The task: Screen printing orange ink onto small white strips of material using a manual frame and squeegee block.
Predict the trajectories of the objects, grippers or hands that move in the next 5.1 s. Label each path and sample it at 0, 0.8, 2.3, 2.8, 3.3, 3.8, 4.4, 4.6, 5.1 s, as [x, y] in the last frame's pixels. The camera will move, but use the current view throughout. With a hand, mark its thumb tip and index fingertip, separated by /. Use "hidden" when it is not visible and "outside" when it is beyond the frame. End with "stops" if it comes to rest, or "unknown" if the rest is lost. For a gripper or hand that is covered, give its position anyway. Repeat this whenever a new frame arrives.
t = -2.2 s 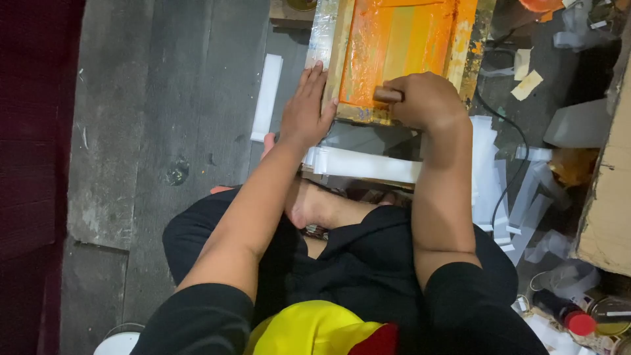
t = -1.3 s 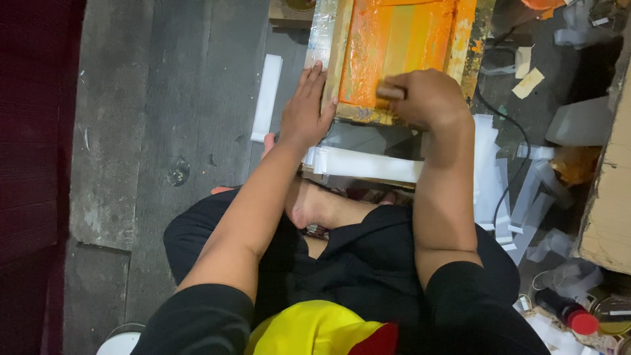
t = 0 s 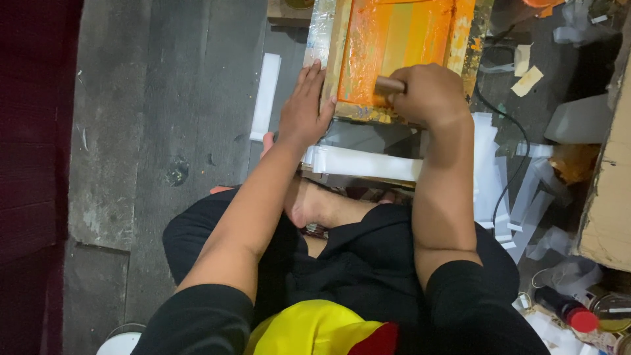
wooden squeegee block: [398, 87] [396, 99] [403, 70] [399, 87] [405, 70] [400, 90] [403, 65] [401, 81] [406, 65]
right hand: [401, 99]/[394, 86] [408, 111]/[391, 98] [404, 78]/[392, 52] [397, 94]/[395, 93] [407, 84]/[401, 52] [406, 101]/[402, 92] [410, 78]/[402, 49] [412, 94]/[399, 75] [411, 69]/[401, 53]

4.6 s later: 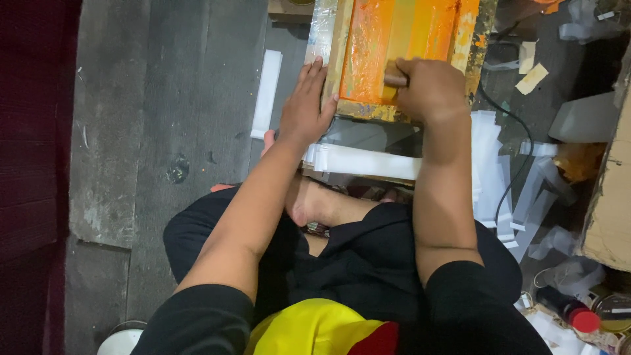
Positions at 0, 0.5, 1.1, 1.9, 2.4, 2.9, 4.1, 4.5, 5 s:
wooden squeegee block: [404, 76] [409, 61] [401, 74] [399, 78] [397, 67] [399, 94] [399, 82] [403, 66] [402, 86]
right hand: [416, 90]/[402, 70] [415, 64]/[404, 47] [409, 95]/[394, 68] [409, 91]/[395, 70] [405, 82]/[393, 46] [411, 112]/[391, 101] [406, 94]/[391, 81] [402, 82]/[394, 44] [412, 98]/[397, 78]

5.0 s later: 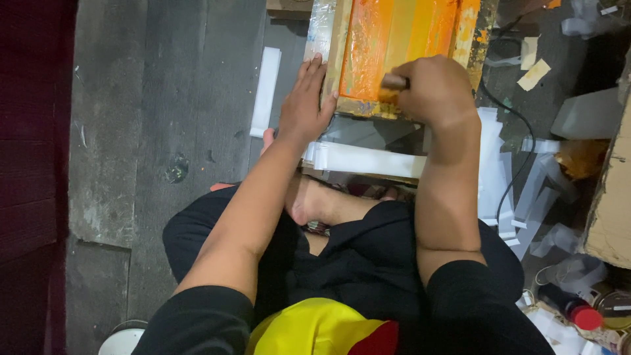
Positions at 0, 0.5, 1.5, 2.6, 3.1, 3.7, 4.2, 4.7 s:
wooden squeegee block: [402, 84] [400, 60] [403, 92] [463, 111] [467, 112] [507, 94] [507, 95] [499, 103]
orange-inked wooden screen frame: [401, 31] [401, 31] [401, 31] [401, 31] [412, 32] [422, 25] [420, 28] [417, 37]
translucent white strip: hidden hidden hidden hidden hidden [386, 113] [379, 118] [372, 123]
left hand: [333, 92]/[324, 63] [334, 91]/[324, 61] [337, 89]/[328, 59] [334, 89]/[321, 61] [303, 77]/[299, 51] [294, 88]/[304, 79] [374, 113]/[383, 94] [344, 136]/[345, 133]
right hand: [413, 96]/[398, 76] [407, 76]/[395, 37] [410, 108]/[392, 91] [423, 127]/[450, 68] [424, 121]/[441, 79] [432, 99]/[478, 68] [429, 100]/[483, 63] [424, 104]/[475, 66]

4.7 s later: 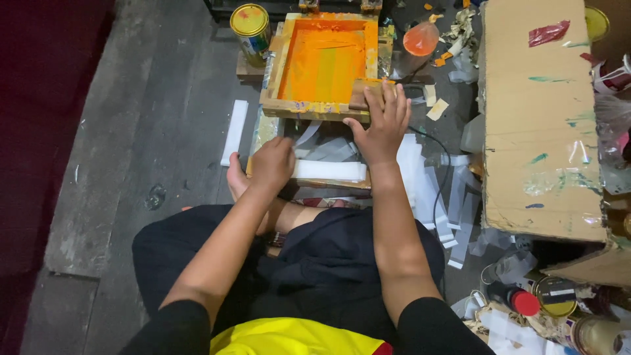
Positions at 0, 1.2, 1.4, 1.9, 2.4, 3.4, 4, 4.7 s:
wooden squeegee block: [373, 96] [361, 112] stops
translucent white strip: [309, 133] [286, 195] [290, 207] [260, 203] [263, 198] [268, 198] [279, 173] [284, 190]
left hand: [292, 150]/[292, 148] [259, 209]/[255, 192] [260, 216]/[258, 200] [227, 204]/[222, 193] [218, 209]/[213, 192] [226, 208]/[225, 194] [232, 179]/[209, 147] [331, 171]/[336, 166]
right hand: [342, 120]/[364, 89] [281, 211]/[277, 187] [288, 197]/[283, 181] [302, 182]/[302, 172] [315, 177]/[315, 166] [324, 186]/[323, 178] [329, 172]/[337, 156] [334, 176]/[335, 170]

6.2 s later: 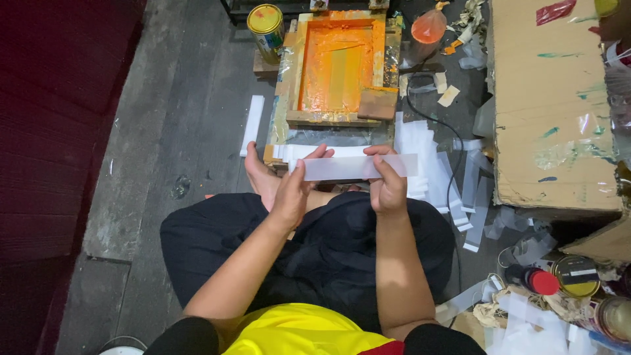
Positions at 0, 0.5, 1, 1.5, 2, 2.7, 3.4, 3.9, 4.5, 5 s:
translucent white strip: [356, 167] [379, 174] [378, 171] [338, 169] [289, 175] [267, 157] [257, 113] [259, 125] [265, 129] [269, 131]
left hand: [300, 158]/[323, 144] [331, 163]/[349, 154] [329, 163]/[346, 161] [287, 167]/[294, 147] [241, 169]/[254, 161] [237, 169]/[234, 164] [247, 150]/[247, 144] [246, 151]/[252, 149] [249, 156]/[252, 155] [267, 159]/[269, 148]
right hand: [379, 157]/[369, 152] [340, 170]/[332, 165] [346, 163]/[335, 162] [356, 156]/[345, 154] [331, 168]/[328, 156] [293, 146]/[291, 140] [258, 79]/[255, 76] [266, 94]/[260, 92] [270, 109]/[267, 97] [267, 116]/[265, 102]

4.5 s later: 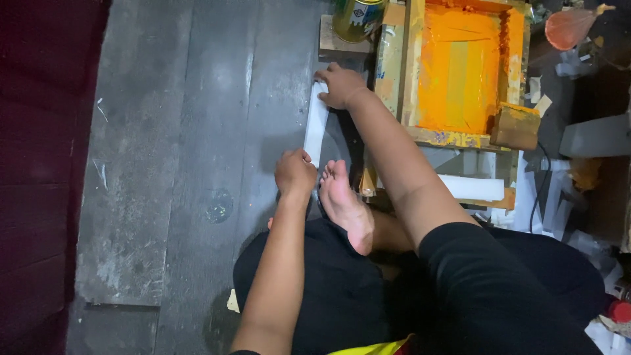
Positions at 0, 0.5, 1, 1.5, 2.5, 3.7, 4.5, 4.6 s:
left hand: [303, 166]/[307, 165] [327, 170]/[324, 152] [328, 172]/[325, 155] [328, 171]/[324, 153] [316, 170]/[307, 136] [314, 137]/[292, 114] [413, 209]/[425, 167] [411, 206]/[420, 163]
right hand: [324, 96]/[317, 77] [320, 105]/[313, 82] [323, 109]/[315, 87] [322, 109]/[315, 85] [320, 106]/[312, 80] [394, 172]/[390, 142] [439, 201]/[438, 164] [437, 196]/[436, 161]

